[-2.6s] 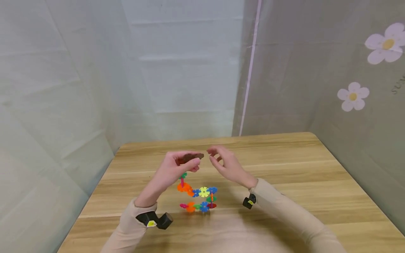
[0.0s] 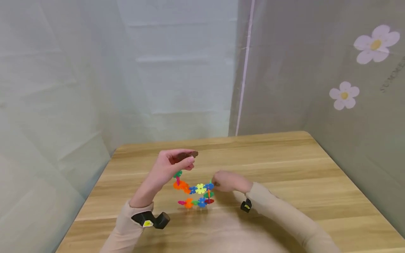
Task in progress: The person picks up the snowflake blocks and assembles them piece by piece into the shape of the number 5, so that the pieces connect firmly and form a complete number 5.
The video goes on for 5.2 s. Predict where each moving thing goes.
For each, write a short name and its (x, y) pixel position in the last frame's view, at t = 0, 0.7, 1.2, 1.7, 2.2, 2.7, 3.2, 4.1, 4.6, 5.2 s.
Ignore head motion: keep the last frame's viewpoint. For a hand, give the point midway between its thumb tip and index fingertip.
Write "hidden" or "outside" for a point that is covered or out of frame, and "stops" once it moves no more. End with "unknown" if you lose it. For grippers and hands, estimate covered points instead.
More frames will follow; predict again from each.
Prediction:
green snowflake block: hidden (216, 183) (211, 178) (211, 173) (212, 171) (212, 170) (211, 170) (210, 162) stops
left hand: (188, 157) (190, 159) (189, 159) (187, 159) (188, 159) (189, 159) (190, 158) (191, 161) (193, 163) (194, 165)
right hand: (207, 190) (207, 187) (204, 178) (203, 173) (203, 171) (203, 169) (202, 169) (202, 161) stops

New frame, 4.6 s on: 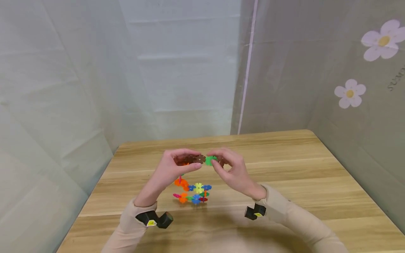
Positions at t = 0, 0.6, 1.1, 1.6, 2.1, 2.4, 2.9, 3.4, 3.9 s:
multicolored snowflake block chain: (192, 186) (192, 187) (192, 188) (187, 186) (189, 187) (190, 188) (194, 186) (198, 183) (206, 177)
green snowflake block: (211, 161) (211, 162) (210, 164) (209, 162) (215, 163) (214, 164) (213, 164) (219, 162) (227, 154)
left hand: (194, 161) (195, 163) (198, 165) (195, 163) (198, 165) (201, 165) (202, 167) (195, 157) (176, 151)
right hand: (202, 159) (202, 161) (202, 164) (199, 162) (195, 160) (189, 163) (189, 165) (195, 161) (202, 153)

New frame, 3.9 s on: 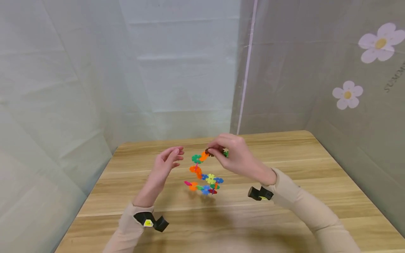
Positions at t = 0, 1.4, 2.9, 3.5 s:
multicolored snowflake block chain: (204, 176) (208, 168) (203, 157) (205, 157)
green snowflake block: (226, 153) (233, 145) (242, 157) (241, 168)
left hand: (175, 150) (203, 187) (177, 177) (172, 171)
right hand: (201, 151) (208, 142) (229, 141) (234, 152)

